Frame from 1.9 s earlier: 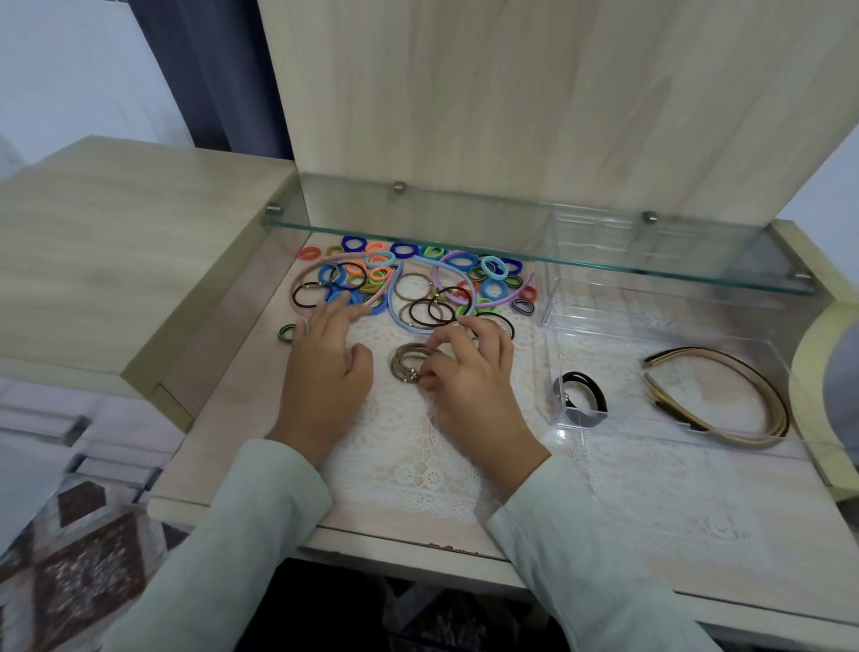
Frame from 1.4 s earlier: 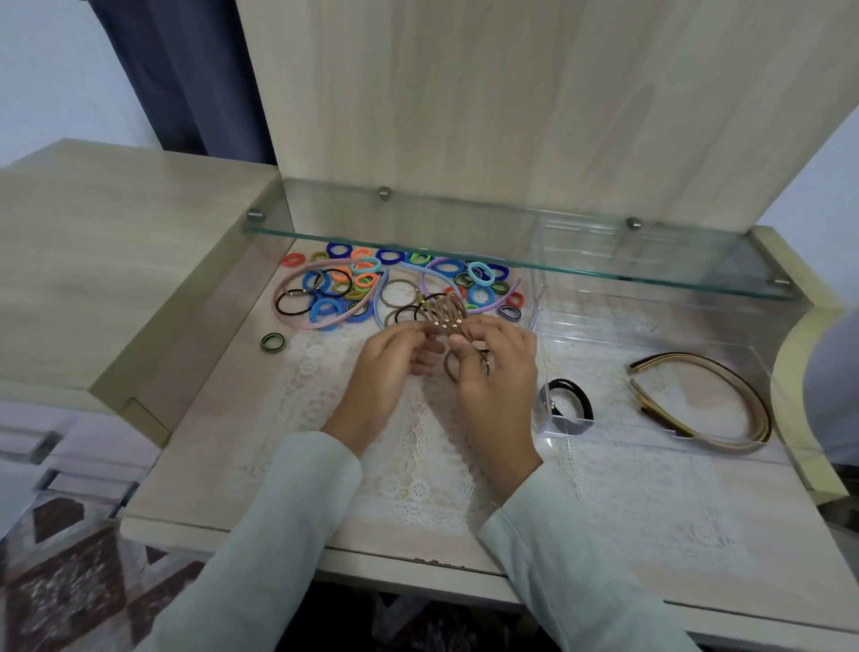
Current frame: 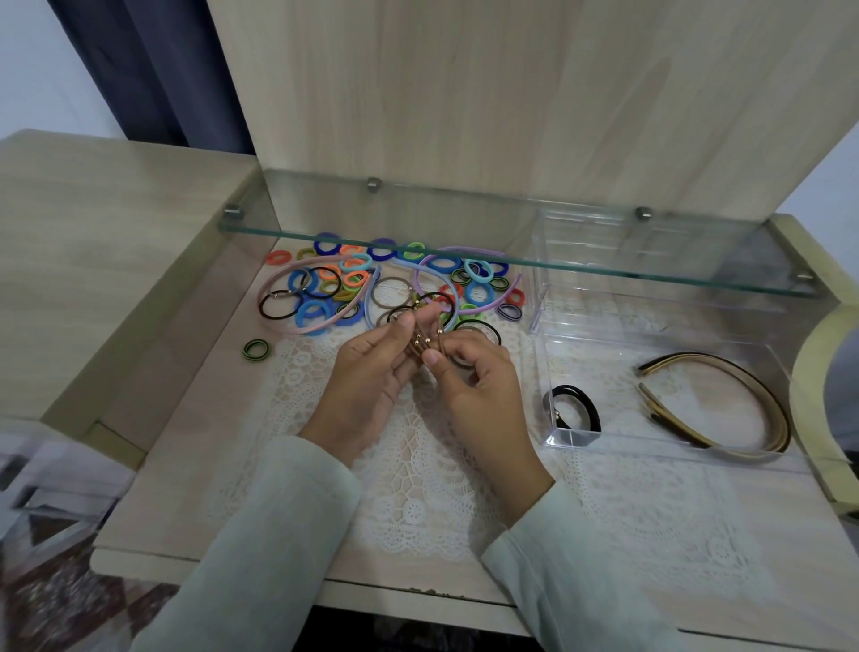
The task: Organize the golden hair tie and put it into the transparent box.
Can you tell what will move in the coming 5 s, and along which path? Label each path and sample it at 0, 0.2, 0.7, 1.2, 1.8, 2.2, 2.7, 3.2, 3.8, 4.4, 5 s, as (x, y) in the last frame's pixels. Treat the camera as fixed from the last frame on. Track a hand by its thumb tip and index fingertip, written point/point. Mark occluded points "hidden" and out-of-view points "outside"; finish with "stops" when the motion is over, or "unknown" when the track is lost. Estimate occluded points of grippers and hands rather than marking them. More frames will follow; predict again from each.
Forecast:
bunch of golden hair ties: (425, 341) (427, 342) (425, 341) (421, 343) (430, 343) (424, 346) (433, 353) (423, 346) (416, 342) (403, 338) (405, 342)
left hand: (407, 319)/(433, 308) (413, 321)/(439, 312) (409, 320)/(436, 308) (405, 317)/(430, 308) (419, 324)/(442, 316) (406, 318)/(429, 311) (421, 328)/(441, 324) (411, 320)/(436, 311) (401, 315)/(428, 302) (383, 309)/(416, 297) (391, 309)/(420, 309)
right hand: (425, 351)/(419, 347) (425, 351)/(421, 348) (422, 351)/(418, 347) (423, 352)/(420, 351) (430, 350)/(423, 350) (446, 343)/(437, 328) (456, 338)/(451, 310) (442, 348)/(434, 322) (439, 349)/(432, 341) (427, 356)/(423, 348) (431, 351)/(440, 341)

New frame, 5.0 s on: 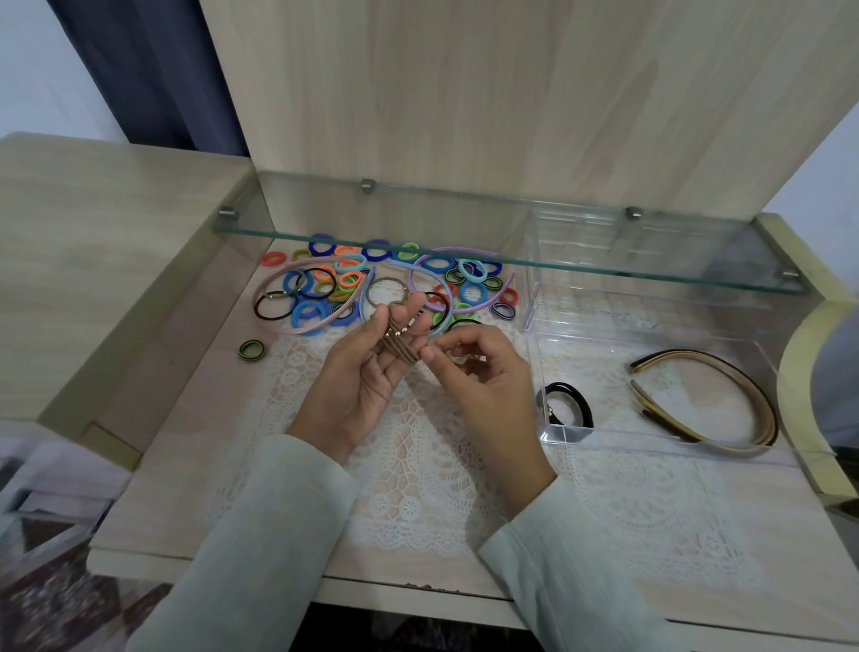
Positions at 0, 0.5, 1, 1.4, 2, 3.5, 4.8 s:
bunch of golden hair ties: (400, 341) (409, 347) (401, 346) (393, 334) (422, 346) (617, 403) (612, 408)
left hand: (386, 309)/(414, 308) (400, 318)/(435, 326) (376, 308)/(437, 334) (368, 282)/(412, 314) (419, 332)/(401, 338) (608, 388)/(611, 375) (597, 368)/(603, 381)
right hand: (426, 350)/(435, 340) (402, 367)/(409, 346) (401, 373)/(405, 358) (402, 366)/(404, 345) (456, 378)/(446, 361) (632, 421)/(625, 440) (620, 389)/(625, 387)

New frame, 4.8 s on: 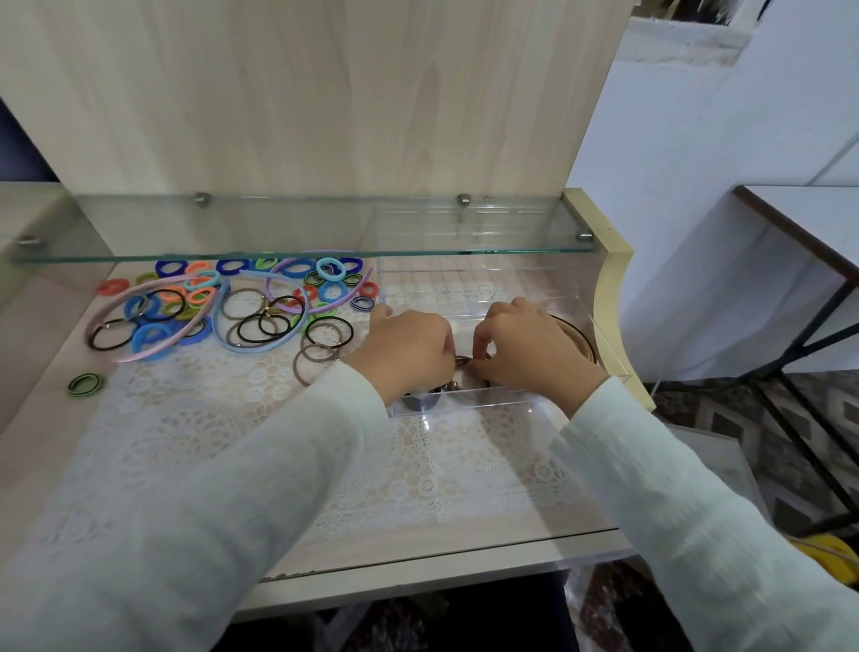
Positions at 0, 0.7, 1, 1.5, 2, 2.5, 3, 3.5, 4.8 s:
left hand: (440, 340)/(452, 351) (461, 351)/(443, 350) (456, 350)/(446, 345) (453, 349)/(445, 351) (435, 322)/(433, 345) (437, 330)/(437, 354) (445, 369)/(466, 343) (458, 367)/(464, 343) (421, 346)/(438, 355)
right hand: (465, 355)/(472, 353) (495, 337)/(502, 350) (503, 351)/(505, 355) (504, 354)/(503, 363) (514, 357)/(508, 376) (509, 357)/(506, 376) (504, 351)/(500, 369) (461, 367)/(469, 356) (470, 361)/(465, 357)

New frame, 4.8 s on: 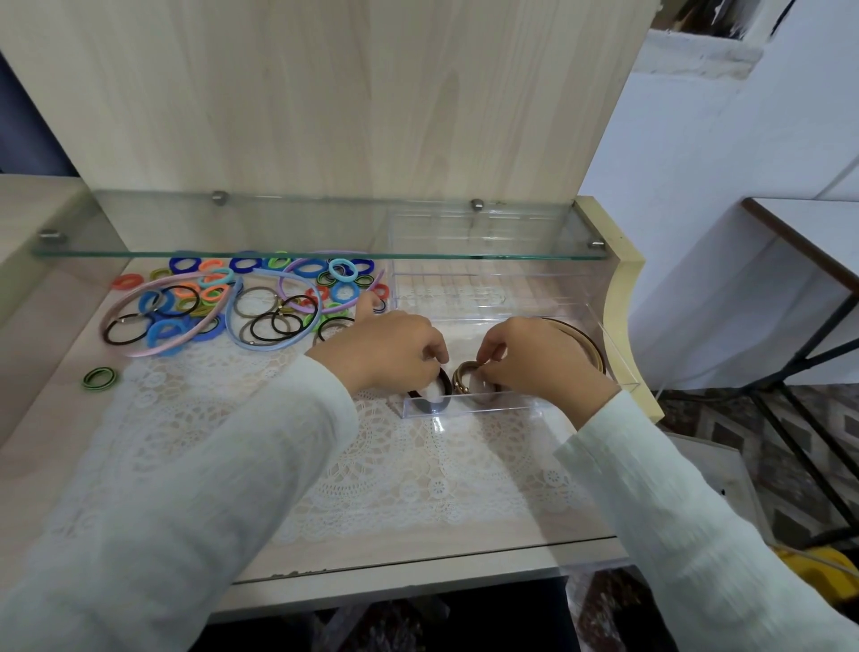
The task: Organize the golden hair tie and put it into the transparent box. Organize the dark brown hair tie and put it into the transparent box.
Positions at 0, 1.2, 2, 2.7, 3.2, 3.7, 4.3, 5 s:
dark brown hair tie: (297, 311) (297, 311) (297, 311) (297, 311) (297, 311) (297, 311) (296, 316) (258, 313)
left hand: (433, 349)/(449, 358) (459, 340)/(469, 356) (365, 348)/(377, 320) (263, 382)/(284, 337) (246, 359)/(259, 345) (262, 318)/(258, 318) (266, 317)/(268, 310) (234, 323)/(237, 318)
right hand: (481, 365)/(476, 361) (521, 363)/(509, 368) (481, 345)/(459, 329) (324, 401)/(330, 380) (322, 359)/(329, 341) (336, 349)/(348, 339) (357, 349)/(346, 306) (332, 344)/(332, 321)

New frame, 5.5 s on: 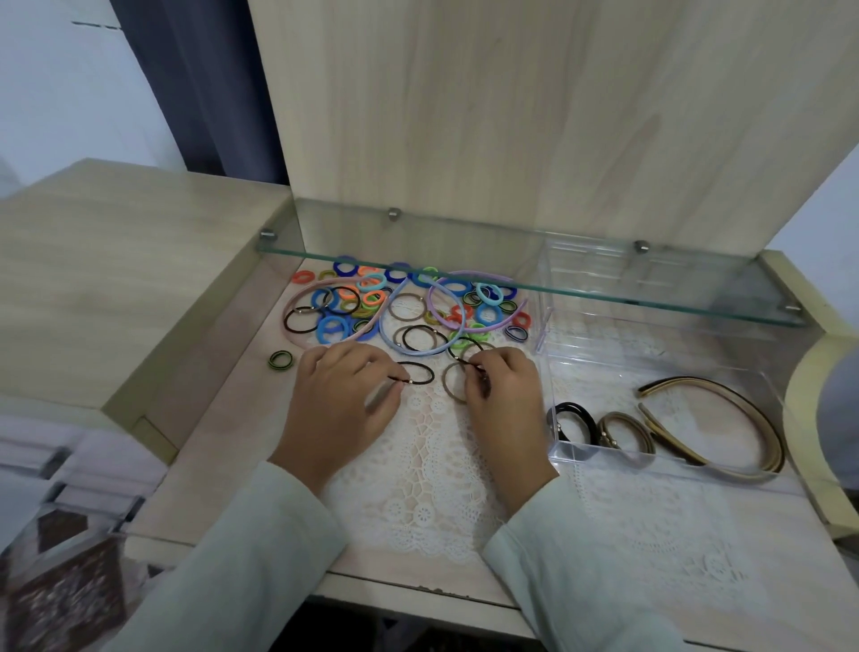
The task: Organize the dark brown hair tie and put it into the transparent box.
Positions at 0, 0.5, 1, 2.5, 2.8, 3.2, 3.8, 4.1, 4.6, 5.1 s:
dark brown hair tie: (412, 372) (404, 386) stops
dark brown hair tie: (468, 351) (473, 354) (460, 352) (402, 383) stops
dark brown hair tie: (302, 319) (302, 319) (302, 319) (302, 319) (302, 319) (305, 315) (310, 299) (354, 311) (400, 373) (403, 381)
left hand: (396, 382)/(399, 375) (384, 399)/(394, 393) (359, 377)/(360, 360) (357, 378)/(364, 363) (320, 344)/(318, 333) (305, 324)/(307, 316) (305, 294)/(305, 292) (331, 289)/(340, 282) (403, 342)/(413, 349) (414, 350)/(422, 361)
right hand: (472, 369)/(472, 360) (472, 370)/(471, 364) (467, 366)/(464, 357) (424, 396)/(413, 389) (444, 379)/(436, 368) (458, 374)/(463, 359) stops

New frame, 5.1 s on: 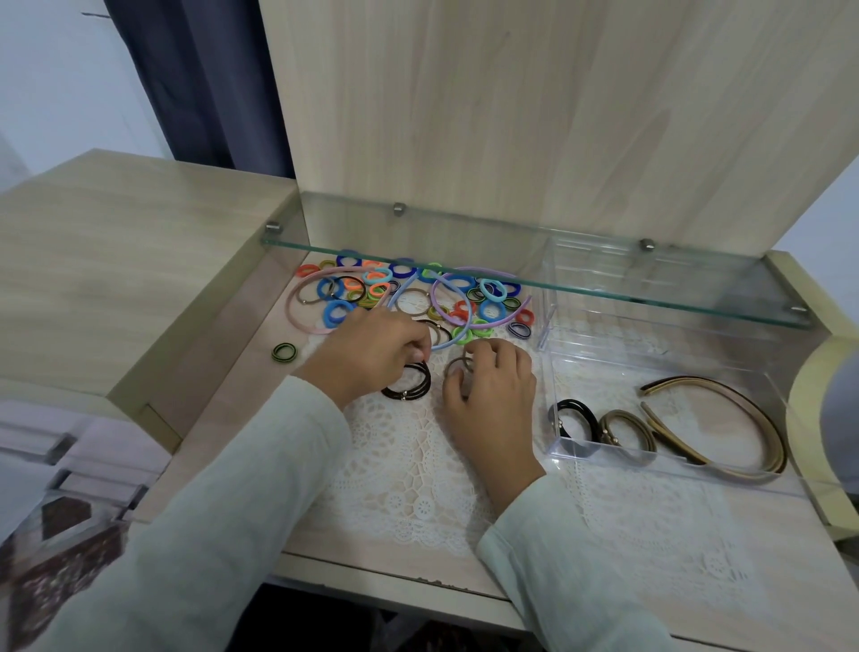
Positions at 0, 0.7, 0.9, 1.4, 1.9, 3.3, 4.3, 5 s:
dark brown hair tie: (425, 333) (425, 333) (425, 333) (425, 333) (425, 333) (406, 367) (405, 375) (404, 375)
left hand: (417, 345)/(425, 356) (350, 332)/(360, 315) (336, 339)/(335, 319) (332, 340)/(328, 326) (336, 341)/(329, 328) (333, 339)/(335, 331) (333, 335)/(338, 325) (323, 287)/(342, 285)
right hand: (461, 369)/(467, 356) (460, 365)/(469, 351) (460, 364)/(466, 347) (453, 325)/(460, 322) (461, 320)/(470, 308) (429, 372)/(426, 367) (433, 376)/(432, 368) (452, 365)/(452, 355)

